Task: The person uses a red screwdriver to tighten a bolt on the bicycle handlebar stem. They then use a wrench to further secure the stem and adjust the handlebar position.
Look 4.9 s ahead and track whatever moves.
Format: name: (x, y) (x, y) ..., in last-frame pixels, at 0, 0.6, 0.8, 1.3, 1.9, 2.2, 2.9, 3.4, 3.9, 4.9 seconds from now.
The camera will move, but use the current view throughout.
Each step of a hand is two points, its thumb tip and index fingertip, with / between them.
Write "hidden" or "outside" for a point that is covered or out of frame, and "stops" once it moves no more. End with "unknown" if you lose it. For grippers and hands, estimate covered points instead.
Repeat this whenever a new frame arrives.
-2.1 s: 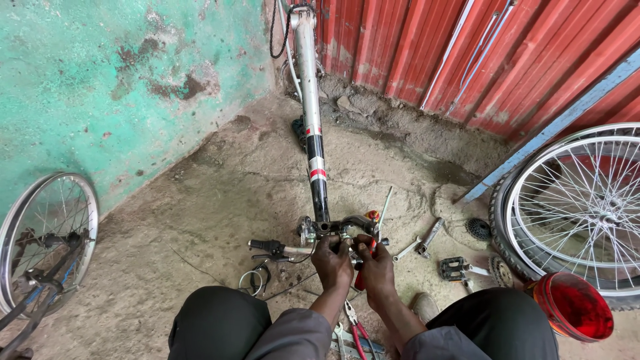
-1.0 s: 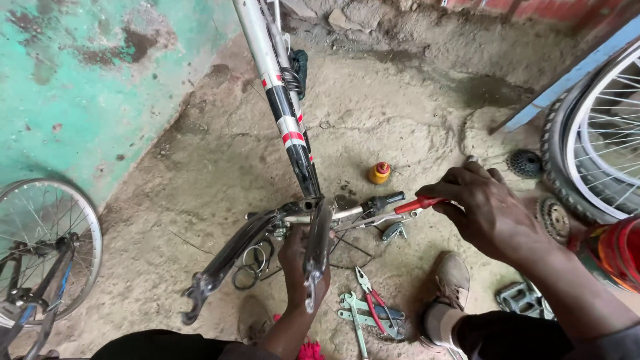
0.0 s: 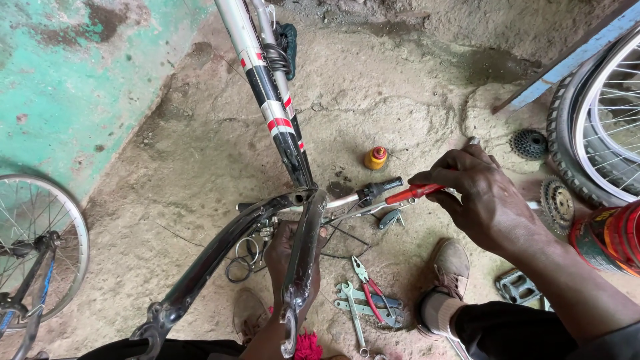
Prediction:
red-handled screwdriver: (398, 197) (397, 197) (395, 199) (397, 220) (394, 202) (400, 209) (400, 216) (399, 205) stops
bicycle fork and handlebar assembly: (299, 198) (299, 200) (296, 202) (286, 208) (292, 204) stops
left hand: (325, 233)/(311, 236) (321, 239)/(310, 239) (313, 243)/(313, 235) (283, 241)/(299, 237) (291, 237)/(310, 234) (283, 240)/(310, 233) (286, 234)/(307, 232) (296, 236)/(313, 233) (291, 233)/(312, 235) (302, 233)/(315, 233)
right hand: (431, 197)/(417, 185) (426, 196)/(414, 185) (422, 195)/(410, 187) (423, 228)/(415, 224) (420, 201)/(418, 193) (425, 214)/(417, 209) (425, 217)/(436, 225) (417, 208)/(424, 197) stops

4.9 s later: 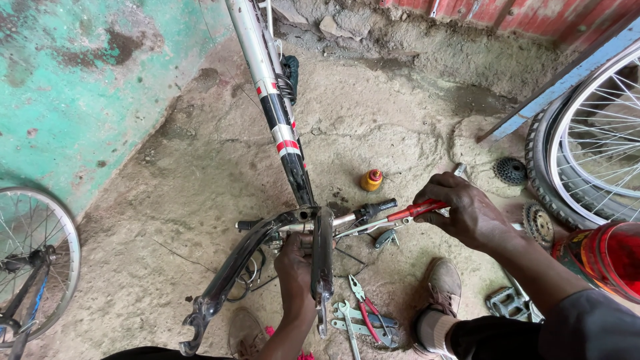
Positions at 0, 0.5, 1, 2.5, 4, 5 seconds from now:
red-handled screwdriver: (398, 215) (400, 223) (402, 228) (398, 214) (379, 296) hidden
left hand: (311, 241)/(323, 242) (299, 238)/(318, 238) (306, 240)/(322, 240) (314, 243)/(322, 239) (271, 293)/(269, 284) unknown
right hand: (418, 219)/(419, 207) (421, 230)/(421, 225) (423, 244)/(426, 227) (414, 217)/(415, 207) (369, 287)/(370, 291) (391, 250)/(394, 245)

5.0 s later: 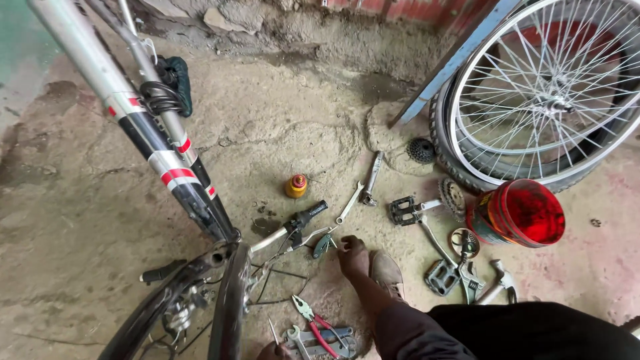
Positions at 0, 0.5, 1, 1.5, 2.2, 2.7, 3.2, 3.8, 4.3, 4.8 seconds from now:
red-handled screwdriver: hidden hidden (302, 346) (308, 356) outside outside stops
folding hex key multi-tool: (322, 246) (335, 236) (322, 256) (316, 283) (304, 337) outside outside outside outside outside
right hand: (341, 247)/(343, 242) (337, 245)/(346, 243) (333, 274)/(333, 276) (330, 317)/(335, 316) (312, 338)/(304, 314) outside/(251, 358) outside outside outside outside

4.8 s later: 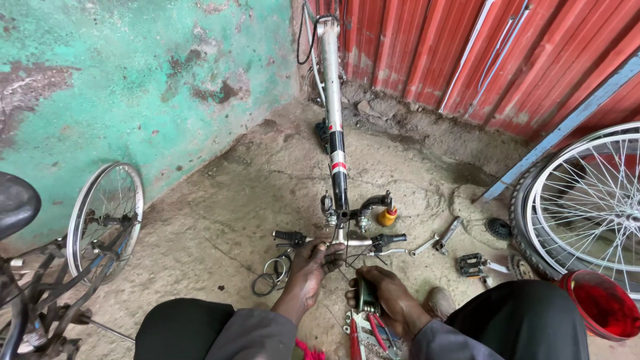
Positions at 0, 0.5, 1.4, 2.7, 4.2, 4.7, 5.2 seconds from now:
folding hex key multi-tool: (367, 293) (356, 282) (345, 283) (335, 271) stops
left hand: (322, 244)/(329, 241) (334, 252)/(336, 252) (340, 251)/(341, 255) (338, 241)/(335, 244) (338, 241)/(335, 241) (341, 241)/(335, 241) (338, 245)/(337, 246)
right hand: (366, 266)/(355, 271) (347, 264)/(349, 268) (340, 265)/(337, 263) (335, 256)/(332, 255) (337, 256)/(336, 254) (337, 253)/(328, 252) (345, 250)/(328, 255)

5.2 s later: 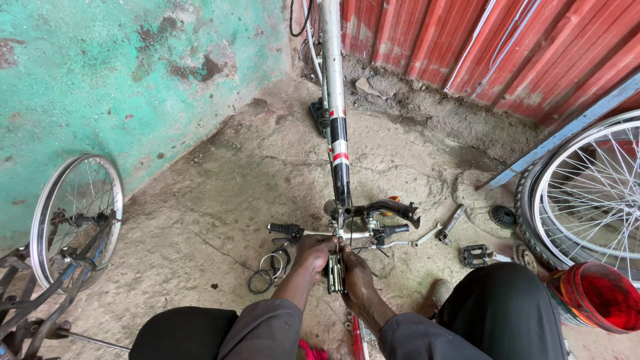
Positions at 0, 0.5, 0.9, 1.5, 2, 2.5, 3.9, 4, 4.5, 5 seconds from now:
folding hex key multi-tool: (335, 273) (333, 273) (333, 277) (335, 274) (337, 270) (342, 265) (346, 288) (352, 294) (360, 285) (359, 283)
left hand: (339, 242)/(338, 242) (336, 241)/(335, 243) (336, 243)/(334, 241) (325, 243)/(316, 242) (373, 273)/(371, 286) unknown
right hand: (348, 248)/(329, 253) (337, 253)/(328, 249) (333, 260)/(331, 257) (327, 261)/(333, 254) (340, 251)/(334, 248) (343, 246)/(342, 241) (337, 282)/(339, 275) (345, 276)/(346, 273) (355, 260)/(355, 259) (355, 256)/(355, 252)

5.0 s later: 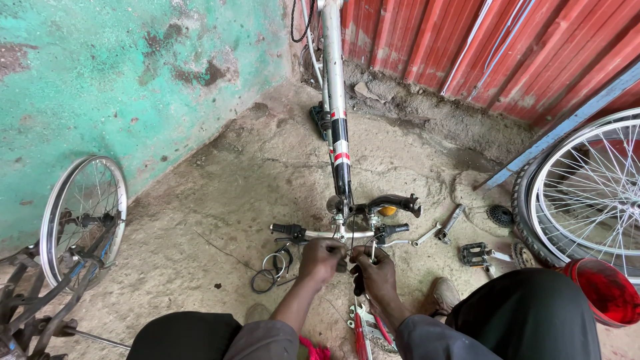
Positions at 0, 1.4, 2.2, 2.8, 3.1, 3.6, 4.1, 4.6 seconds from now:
folding hex key multi-tool: (359, 282) (333, 270) (331, 266) (331, 264) (330, 263) (333, 282) (346, 281) (365, 284)
left hand: (342, 254)/(343, 252) (336, 231)/(333, 231) (333, 232)/(335, 232) (333, 231)/(335, 236) (335, 233)/(339, 235) (340, 232)/(336, 232) (336, 232)/(343, 237) (342, 233)/(340, 240)
right hand: (355, 256)/(354, 251) (337, 241)/(334, 240) (338, 238)/(336, 237) (343, 238)/(333, 243) (344, 235)/(331, 241) (340, 253)/(330, 259) (355, 256)/(345, 262) (368, 261)/(352, 267)

